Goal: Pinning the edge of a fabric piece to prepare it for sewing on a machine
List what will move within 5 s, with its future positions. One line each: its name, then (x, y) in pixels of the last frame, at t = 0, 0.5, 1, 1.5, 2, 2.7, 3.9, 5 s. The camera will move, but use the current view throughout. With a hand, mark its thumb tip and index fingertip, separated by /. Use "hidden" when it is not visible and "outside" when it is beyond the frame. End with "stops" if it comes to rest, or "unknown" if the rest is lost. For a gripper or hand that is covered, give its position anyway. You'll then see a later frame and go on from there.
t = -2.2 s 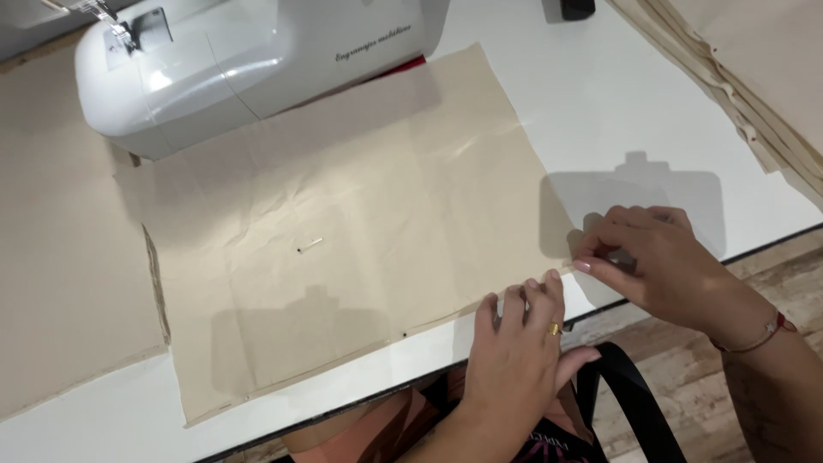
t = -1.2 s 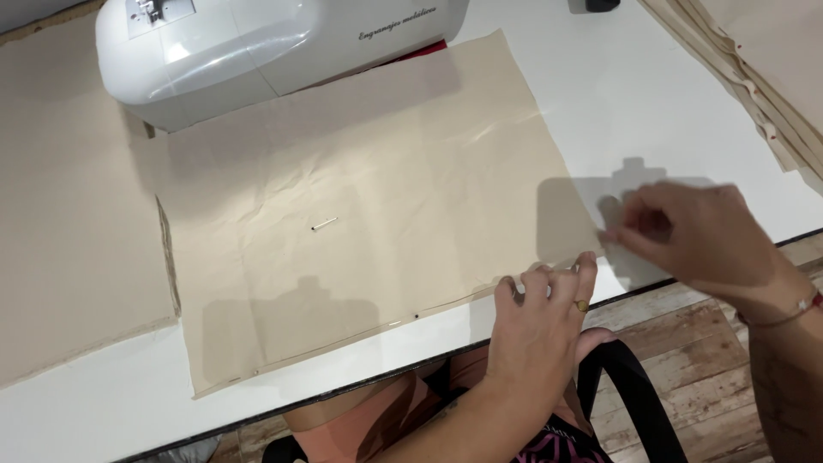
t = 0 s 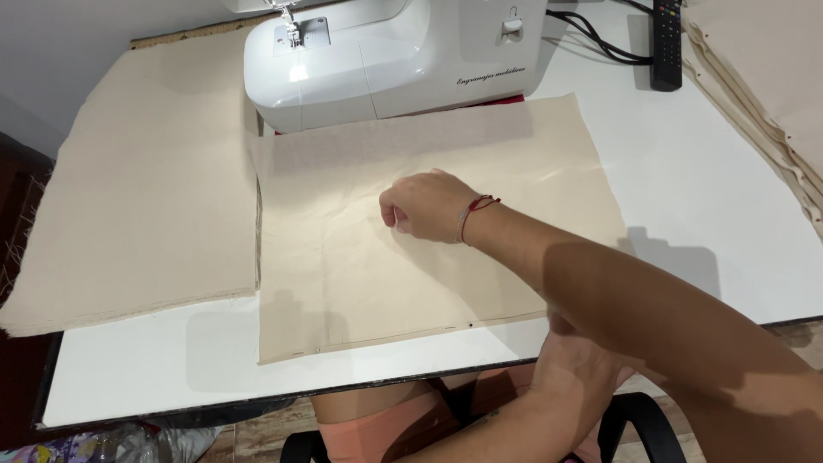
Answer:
single sewing pin: (392, 229) (391, 210) (426, 187) (652, 281) (638, 291) (621, 292) (604, 289) (628, 298)
left hand: (579, 396)/(638, 347) (585, 369)/(623, 353) (643, 366)/(629, 308) (642, 371)/(635, 296) (638, 375)/(624, 300) (629, 380)/(613, 327) (627, 368)/(596, 349) (431, 354)/(430, 351)
right hand: (403, 219)/(397, 229) (394, 207)/(388, 206) (439, 186)/(448, 195) (670, 288)/(655, 278) (654, 304)/(637, 291) (663, 308)/(626, 294) (617, 299)/(607, 295) (557, 156)/(578, 100)

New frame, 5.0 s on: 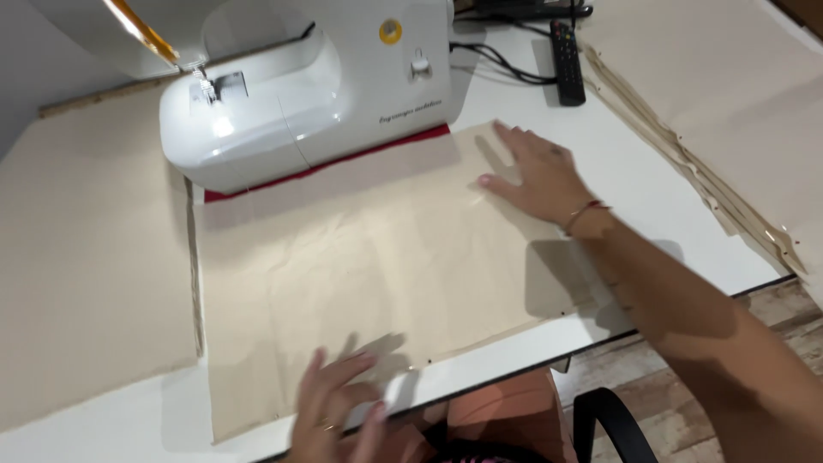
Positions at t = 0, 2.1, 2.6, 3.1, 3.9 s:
beige fabric piece: (93, 257) (93, 257) (73, 250) (40, 260) (404, 224)
left hand: (379, 403)/(379, 399) (195, 336)/(193, 314) (185, 337)/(186, 336) (151, 304)/(128, 328) (274, 349)/(274, 326)

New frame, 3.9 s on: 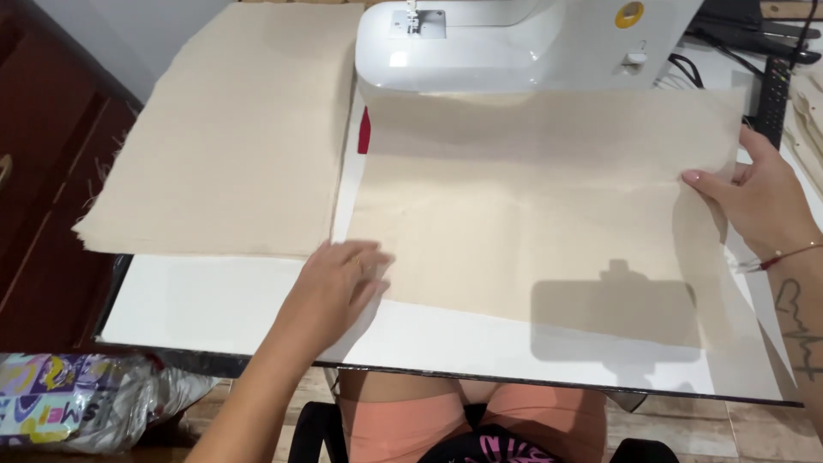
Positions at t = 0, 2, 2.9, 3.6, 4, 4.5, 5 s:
bunch of three sewing pins: hidden hidden hidden hidden hidden (544, 230) (527, 225)
left hand: (386, 282)/(390, 261) (253, 367)/(266, 312) (443, 316)/(447, 284) (442, 313)/(448, 284) (445, 315)/(450, 286) (431, 323)/(446, 302) (372, 326)/(383, 306)
right hand: (688, 173)/(719, 127) outside unknown

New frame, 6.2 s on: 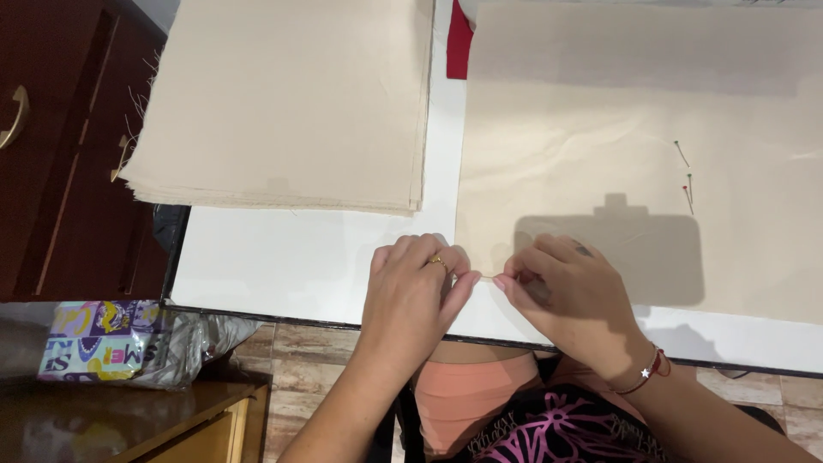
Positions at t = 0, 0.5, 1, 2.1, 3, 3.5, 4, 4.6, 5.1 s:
beige fabric piece: (649, 152) (652, 153) (650, 157) (656, 156) (692, 160) (712, 162) (719, 163) (715, 167) (710, 164)
left hand: (471, 276)/(460, 285) (462, 277)/(462, 263) (510, 333)/(481, 287) (550, 385)/(504, 283) (572, 373)/(555, 287) (599, 374)/(581, 289) (614, 377)/(587, 287) (632, 377)/(607, 290) (657, 384)/(629, 290)
right hand: (509, 279)/(517, 279) (510, 283)/(520, 285) (503, 281)/(526, 286) (534, 288)/(551, 287) (568, 289)/(593, 291) (592, 287)/(611, 293) (609, 291)/(624, 293) (635, 294)/(651, 298) (657, 293)/(670, 299)

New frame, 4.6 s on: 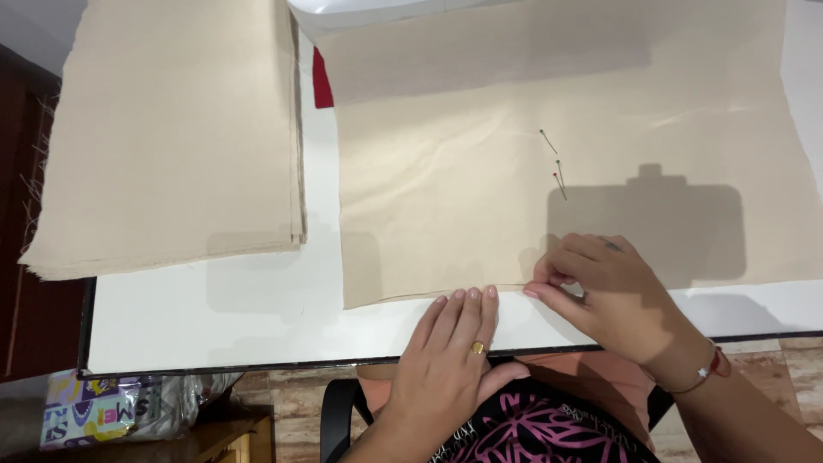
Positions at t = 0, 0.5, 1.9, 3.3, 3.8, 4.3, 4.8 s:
left hand: (534, 370)/(494, 289) (556, 373)/(515, 286) (605, 366)/(564, 283) (630, 360)/(602, 280) (647, 364)/(612, 279) (651, 369)/(621, 279) (653, 350)/(630, 278)
right hand: (532, 285)/(548, 287) (554, 280)/(568, 284) (590, 287)/(605, 279) (617, 287)/(636, 288) (628, 285)/(645, 287) (649, 281)/(657, 283) (659, 286)/(670, 286)

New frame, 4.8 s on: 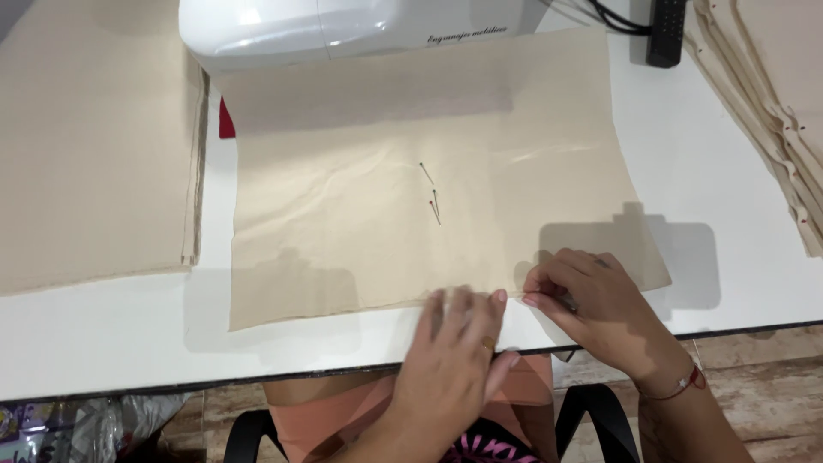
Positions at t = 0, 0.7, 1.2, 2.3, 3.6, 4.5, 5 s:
beige fabric piece: (431, 180) (430, 180) (429, 181) (422, 182) (414, 183) stops
left hand: (521, 357)/(499, 292) (548, 361)/(519, 292) (570, 370)/(543, 284) (594, 369)/(566, 286) (625, 368)/(603, 281) (654, 364)/(628, 276) (652, 362)/(633, 275)
right hand: (526, 299)/(537, 299) (543, 295)/(550, 292) (553, 289)/(565, 290) (589, 287)/(605, 289) (632, 281)/(645, 280) (639, 280)/(667, 289) (653, 280)/(654, 274)

